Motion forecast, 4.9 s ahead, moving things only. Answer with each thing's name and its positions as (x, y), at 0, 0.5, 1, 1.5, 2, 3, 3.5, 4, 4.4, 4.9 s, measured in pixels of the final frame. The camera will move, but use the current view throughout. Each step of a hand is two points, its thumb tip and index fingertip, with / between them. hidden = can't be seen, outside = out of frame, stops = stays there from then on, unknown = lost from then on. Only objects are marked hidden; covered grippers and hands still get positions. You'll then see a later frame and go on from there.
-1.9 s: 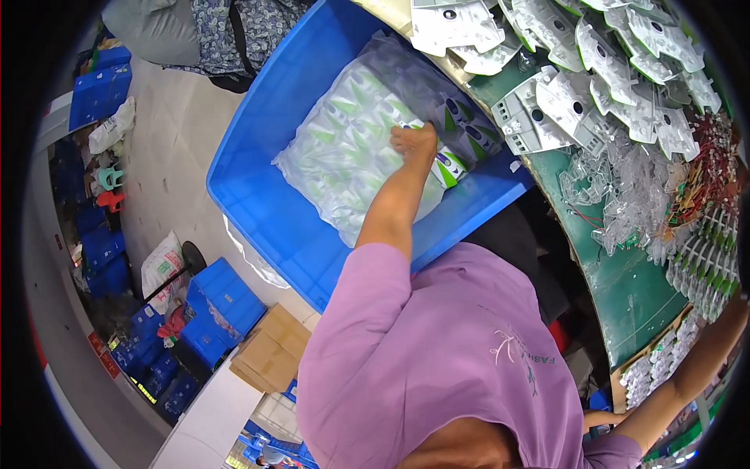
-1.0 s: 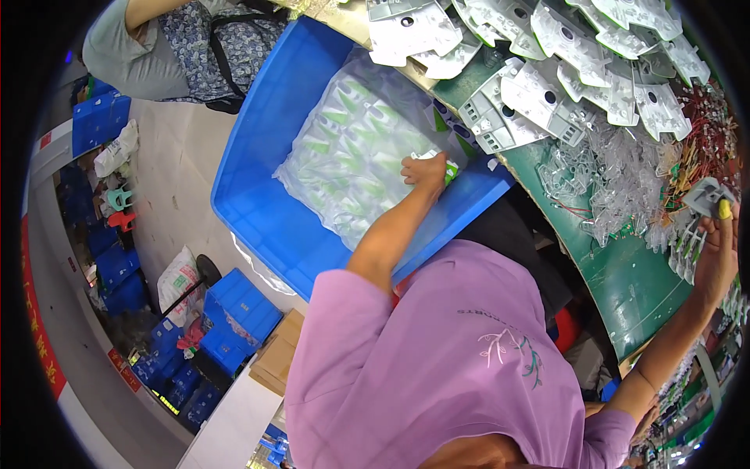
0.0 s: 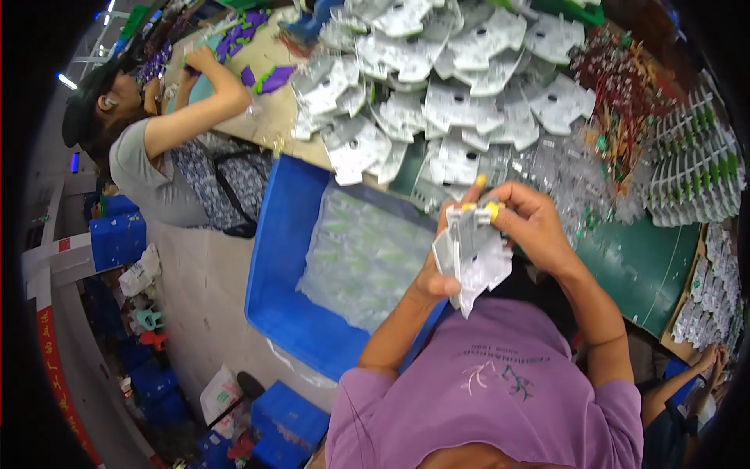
white and green plastic shell: (451, 251) outside outside outside outside outside hidden hidden hidden hidden
white and green plastic shell: (485, 267) (450, 236) (500, 199) (519, 140) (588, 7) outside hidden hidden hidden hidden
white and green plastic shell: (418, 201) (418, 201) (418, 201) (418, 201) (418, 201) (418, 201) (418, 201) (421, 219) (446, 211) (431, 287)
white and green plastic shell: (440, 215) (440, 215) (440, 215) (440, 215) (440, 215) (440, 215) (440, 215) (440, 215) (459, 221) (388, 317)
small grey plastic panel: (472, 229) outside outside outside outside outside hidden hidden hidden hidden
small grey plastic panel: hidden hidden hidden (510, 91) outside outside hidden hidden hidden hidden
small grey plastic panel: hidden hidden hidden hidden hidden hidden hidden hidden (649, 153) (465, 238)
left hand: (457, 282)/(469, 197) (419, 237)/(452, 184) (475, 189)/(489, 174) (502, 142)/(494, 115) (516, 146)/(500, 102) (512, 194)/(509, 160) (411, 229)/(406, 230) (411, 210)/(415, 210) (442, 209)/(447, 211) (412, 250)/(430, 274)
right hand: (490, 212)/(484, 209) outside outside (522, 83)/(517, 68) outside outside unknown

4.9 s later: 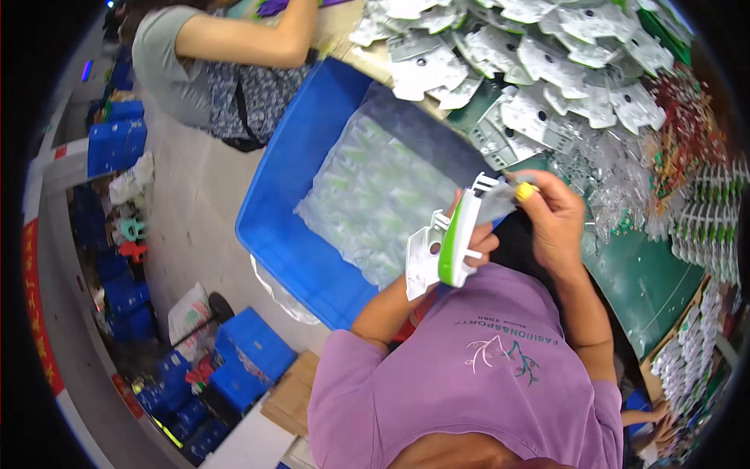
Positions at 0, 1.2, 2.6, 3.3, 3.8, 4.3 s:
white and green plastic shell: (459, 238) outside hidden hidden hidden hidden
white and green plastic shell: (425, 258) (509, 232) (504, 50) hidden hidden hidden
small grey plastic panel: (500, 197) outside hidden hidden hidden hidden
left hand: (449, 193)/(464, 223) (507, 197)/(535, 195) (504, 63)/(496, 38) (480, 90)/(492, 69) (423, 171)/(385, 158) (378, 193)/(371, 192)

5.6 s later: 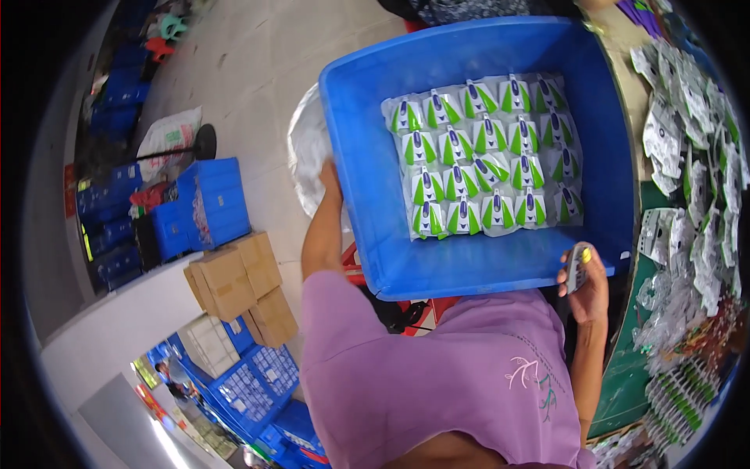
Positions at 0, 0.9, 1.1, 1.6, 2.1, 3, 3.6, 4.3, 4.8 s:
white and green plastic shell: (429, 219) (427, 211) (427, 211) (425, 175) (517, 249) hidden hidden hidden hidden
white and green plastic shell: (427, 185) (427, 185) (427, 185) (427, 185) (549, 269) (637, 291) (658, 269) (665, 316) (640, 386)
small grey plastic panel: (577, 267) (567, 271) (565, 265) (559, 270) (556, 249) hidden hidden hidden hidden
small grey plastic panel: hidden hidden hidden hidden hidden hidden hidden (705, 320) (652, 365)
left hand: (324, 153)/(325, 148) (442, 218)/(410, 198) (443, 219)/(405, 198) (439, 183)/(407, 172) (545, 272)/(555, 218) (643, 290)/(651, 266) (657, 270)/(664, 246) (658, 308)/(667, 292) (625, 373)/(646, 351)
right hand: (585, 253)/(572, 247) (585, 278)/(581, 263) (584, 272)/(581, 256) (579, 277)/(578, 261) (590, 267)/(591, 255) unknown

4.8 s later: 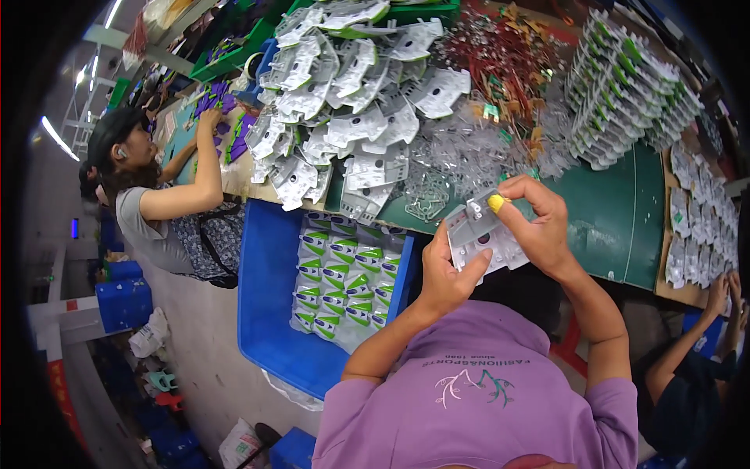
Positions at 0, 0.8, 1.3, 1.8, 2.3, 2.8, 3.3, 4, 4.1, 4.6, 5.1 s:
white and green plastic shell: (483, 240) (455, 293) (484, 269) (480, 226) (479, 218) (479, 218) (479, 218) (467, 241) (469, 242) (476, 243) (479, 241)
small grey plastic panel: (483, 208) (449, 273) (480, 247) (478, 205) (476, 203) (475, 200) (475, 200) (473, 221) (472, 221) (480, 216) (486, 218)
thin red wire with LED: hidden hidden (487, 107) (511, 181) (504, 210) (497, 225) (500, 245) (482, 234) hidden hidden hidden
clear plastic insert: hidden hidden hidden hidden hidden (422, 194) (422, 194) (422, 194) (421, 191) (475, 220) (481, 224)
left hand: (484, 251)/(471, 213) (437, 278)/(444, 278) (466, 252)/(469, 243) (457, 207)/(450, 195) (487, 204)/(489, 195) (490, 230)/(487, 213) (489, 261)/(482, 232) (431, 234)/(436, 223) (418, 223)/(426, 211) (464, 244)/(475, 231) (474, 244)/(477, 225)
right hand: (501, 203)/(505, 199) (498, 239)/(485, 220) (500, 110)/(491, 99) (531, 174)/(517, 171) (521, 230)/(510, 216) (509, 233)/(505, 223) (516, 252)/(513, 246) (499, 248)/(491, 235) (501, 247)/(491, 233) (502, 246)/(493, 232) (506, 253)/(505, 239)

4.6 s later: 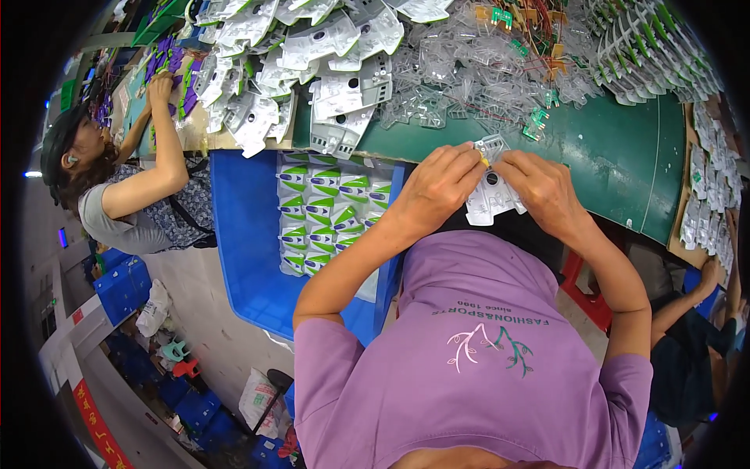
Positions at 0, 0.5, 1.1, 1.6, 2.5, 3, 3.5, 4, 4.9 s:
white and green plastic shell: (492, 188) (494, 186) (491, 184) (493, 186) (582, 169) (625, 155) stops
small grey plastic panel: (491, 148) (498, 151) (494, 146) (493, 147) (581, 139) (622, 131) stops
thin red wire with LED: hidden hidden hidden hidden hidden hidden hidden (557, 81) (540, 128)
left hand: (470, 180)/(482, 164) (480, 178)/(486, 157) (480, 176)/(497, 145) (476, 178)/(511, 146) (459, 170)/(464, 148) (569, 198)/(572, 161) (570, 202)/(569, 164) (517, 185)/(518, 158) (497, 126)/(503, 110)
right hand: (515, 182)/(504, 165) (520, 192)/(521, 175) (517, 183)/(520, 178) (534, 204)/(521, 193) (606, 200)/(610, 189) (597, 188)/(606, 188) (570, 190)/(583, 195) (571, 91)/(571, 79) (573, 146)/(571, 135)

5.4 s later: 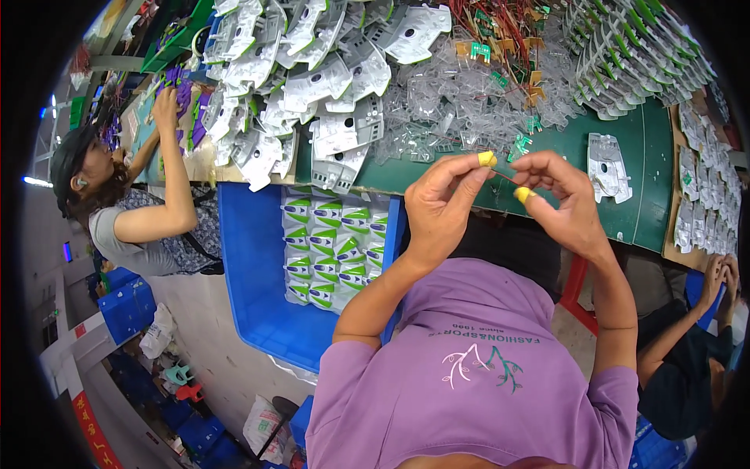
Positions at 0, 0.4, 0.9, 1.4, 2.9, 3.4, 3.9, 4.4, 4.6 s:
white and green shell with grey panel: hidden hidden (203, 46) (225, 23) (460, 210) stops
thin red wire with LED: (504, 176) (494, 164) (481, 154) (500, 163) hidden hidden hidden hidden hidden
clear plastic insert: hidden hidden hidden hidden (417, 149) (417, 168) (411, 169) (464, 186) (465, 185)
left hand: (480, 174)/(481, 159) (483, 172)/(476, 152) (435, 144)/(434, 117) (235, 49)/(231, 35) (405, 165)/(404, 156) (425, 186)/(407, 161) (412, 199)/(412, 180) (447, 215)/(460, 195) (450, 212)/(461, 194)
right hand: (527, 185)/(521, 170) (511, 177)/(508, 165) (499, 163)/(495, 158) (510, 173)/(510, 167) (489, 213)/(477, 198) (490, 212)/(477, 198) (491, 211)/(478, 198) (490, 207)/(483, 200) (489, 200)/(486, 195)

